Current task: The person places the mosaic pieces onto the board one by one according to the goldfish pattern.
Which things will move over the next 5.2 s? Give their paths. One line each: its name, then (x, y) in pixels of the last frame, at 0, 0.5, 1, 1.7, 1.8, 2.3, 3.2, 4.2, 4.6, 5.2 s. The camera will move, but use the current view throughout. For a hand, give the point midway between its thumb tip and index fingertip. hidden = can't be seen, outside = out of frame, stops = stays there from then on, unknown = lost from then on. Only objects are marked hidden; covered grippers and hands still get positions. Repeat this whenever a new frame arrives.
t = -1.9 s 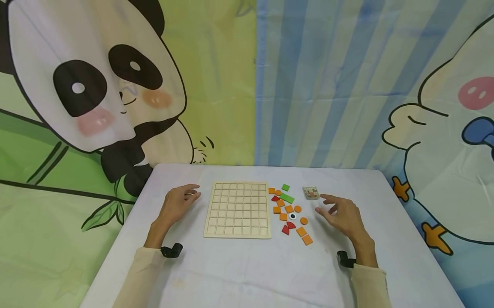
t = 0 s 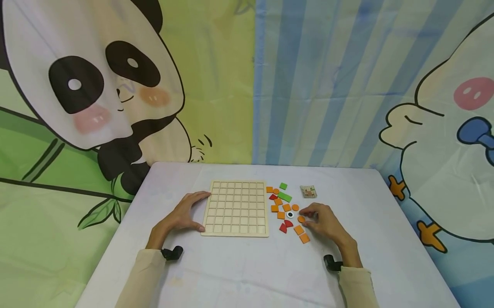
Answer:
orange round mosaic piece: (301, 219) (301, 219) (299, 214) (277, 216) (274, 216) (257, 216) (232, 211) (216, 212) (214, 212) (212, 211)
right hand: (300, 221) (300, 221) (297, 217) (275, 219) (272, 219) (255, 218) (229, 214) (212, 213) (211, 212) (209, 212)

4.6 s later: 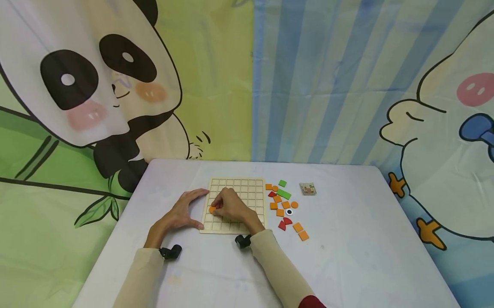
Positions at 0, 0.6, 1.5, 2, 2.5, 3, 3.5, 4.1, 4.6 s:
right hand: (209, 210) (207, 209) (209, 210) (216, 207) (231, 203) (256, 200) (276, 199) (290, 203) (292, 205)

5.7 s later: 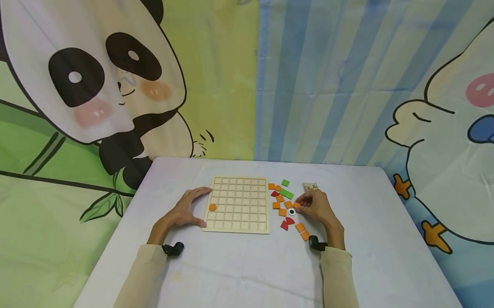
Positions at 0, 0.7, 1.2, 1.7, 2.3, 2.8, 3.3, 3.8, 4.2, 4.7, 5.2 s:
orange round mosaic piece: (296, 205) (295, 201) (282, 200) (268, 201) (256, 202) (244, 200) (236, 196) (228, 193) (222, 194) (216, 193) (215, 193)
right hand: (295, 206) (293, 203) (280, 203) (266, 203) (253, 205) (242, 203) (232, 198) (225, 195) (219, 195) (213, 194) (213, 194)

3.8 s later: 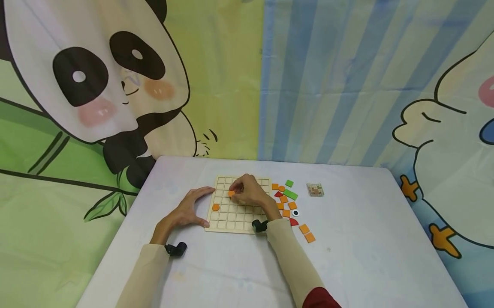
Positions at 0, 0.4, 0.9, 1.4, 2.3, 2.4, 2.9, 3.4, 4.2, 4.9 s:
orange round mosaic piece: (231, 193) (225, 194) (219, 193) stops
right hand: (228, 195) (222, 195) (216, 194) (216, 194) (216, 194) (216, 194) (225, 190) (244, 189) (285, 197) (289, 198)

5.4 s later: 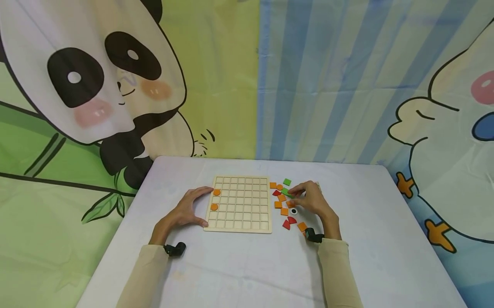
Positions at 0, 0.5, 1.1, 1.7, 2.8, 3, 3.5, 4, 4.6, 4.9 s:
orange round mosaic piece: (279, 187) (279, 187) (279, 187) (280, 187) (271, 188) (264, 192) (248, 202) (242, 207) (238, 208) (234, 210)
right hand: (288, 198) (284, 192) (277, 187) (276, 187) (267, 189) (261, 194) (246, 204) (238, 208) (234, 211) (231, 212)

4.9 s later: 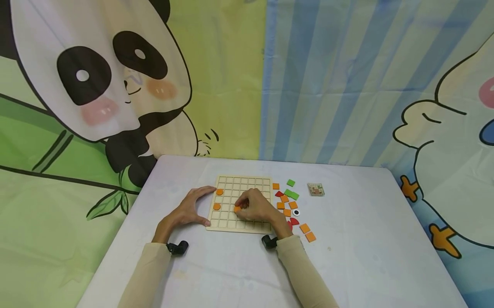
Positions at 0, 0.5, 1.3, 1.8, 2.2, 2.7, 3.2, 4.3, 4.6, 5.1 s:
orange round mosaic piece: (237, 210) (234, 210) (230, 212) (227, 214) stops
right hand: (234, 211) (230, 212) (226, 214) (223, 215) (221, 216) (220, 216) (221, 216) (265, 208) (280, 212) (292, 224)

